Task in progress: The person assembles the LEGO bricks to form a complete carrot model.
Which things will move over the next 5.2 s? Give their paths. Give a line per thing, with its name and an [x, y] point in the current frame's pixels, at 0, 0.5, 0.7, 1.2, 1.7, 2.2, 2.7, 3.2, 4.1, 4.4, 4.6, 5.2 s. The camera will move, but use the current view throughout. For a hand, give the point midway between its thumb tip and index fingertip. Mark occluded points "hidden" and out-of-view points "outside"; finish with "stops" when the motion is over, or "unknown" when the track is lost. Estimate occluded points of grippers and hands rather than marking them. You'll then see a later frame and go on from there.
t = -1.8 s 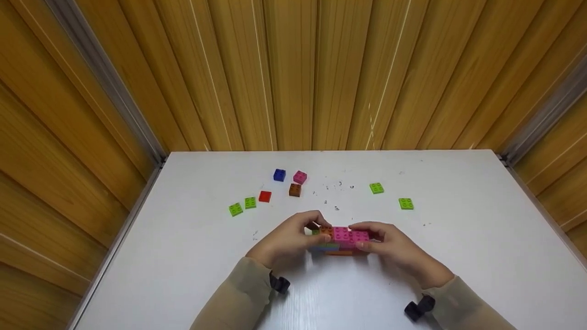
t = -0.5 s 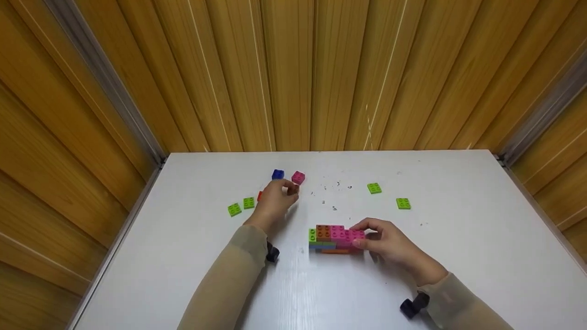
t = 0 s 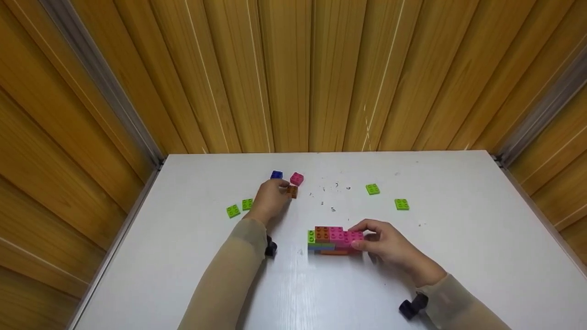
brown square LEGO brick: [292, 192] [295, 193] [296, 194] [304, 193] [326, 201] [342, 212] [348, 223] [351, 232] stops
left hand: [296, 194] [300, 197] [301, 198] [310, 198] [330, 204] [346, 216] [352, 228] [355, 238] stops

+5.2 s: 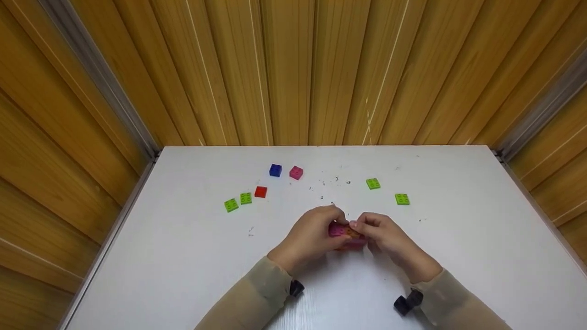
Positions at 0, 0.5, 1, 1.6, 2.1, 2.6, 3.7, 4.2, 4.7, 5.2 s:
blue square LEGO brick: [275, 170] [275, 170] [275, 170] [275, 170] [275, 170] [275, 170] [275, 168] [279, 170] [300, 181] [311, 192]
left hand: [353, 237] [353, 236] [353, 236] [354, 236] [312, 187] [285, 174] [280, 173] [284, 174] [306, 185] [317, 197]

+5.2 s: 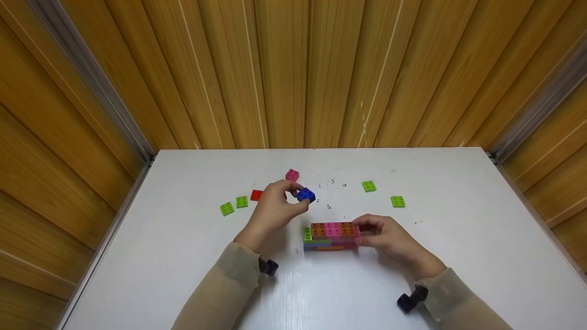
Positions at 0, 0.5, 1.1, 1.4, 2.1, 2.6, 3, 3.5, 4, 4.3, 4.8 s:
blue square LEGO brick: [306, 196] [310, 206] [324, 219] stops
left hand: [312, 200] [317, 210] [331, 224] [332, 227] stops
right hand: [357, 238] [357, 235] [357, 235] [357, 235] [356, 235] [357, 235] [356, 236] [357, 236] [361, 233] [360, 198] [332, 175]

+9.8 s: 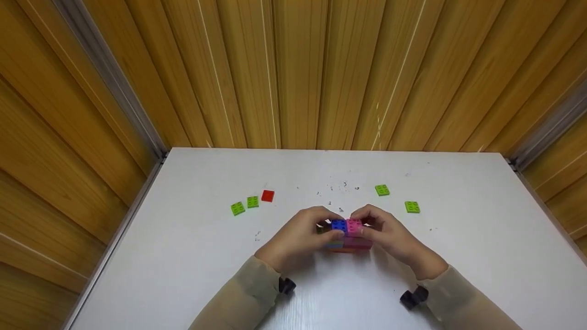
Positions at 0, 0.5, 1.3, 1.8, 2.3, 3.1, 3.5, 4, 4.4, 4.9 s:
left hand: [349, 233] [350, 233] [349, 233] [350, 233] [350, 234] [350, 233] [349, 231] [273, 203] [245, 201] [242, 210]
right hand: [358, 229] [358, 229] [357, 230] [356, 231] [355, 229] [367, 237] stops

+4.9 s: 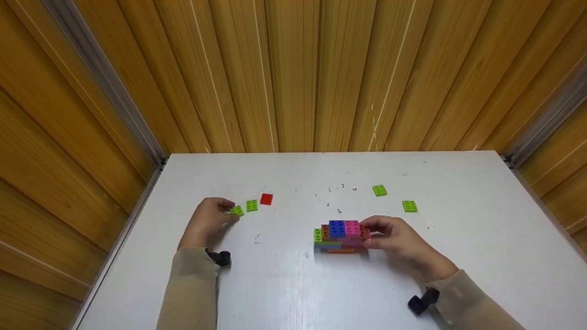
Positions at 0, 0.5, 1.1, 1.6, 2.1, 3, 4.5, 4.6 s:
lime green square LEGO plate: [237, 211] [235, 208] [254, 202] [272, 203] [288, 208] [320, 221] [330, 225] [330, 226]
left hand: [241, 214] [241, 212] [259, 207] [279, 208] [294, 213] [328, 226] [337, 232] [337, 232]

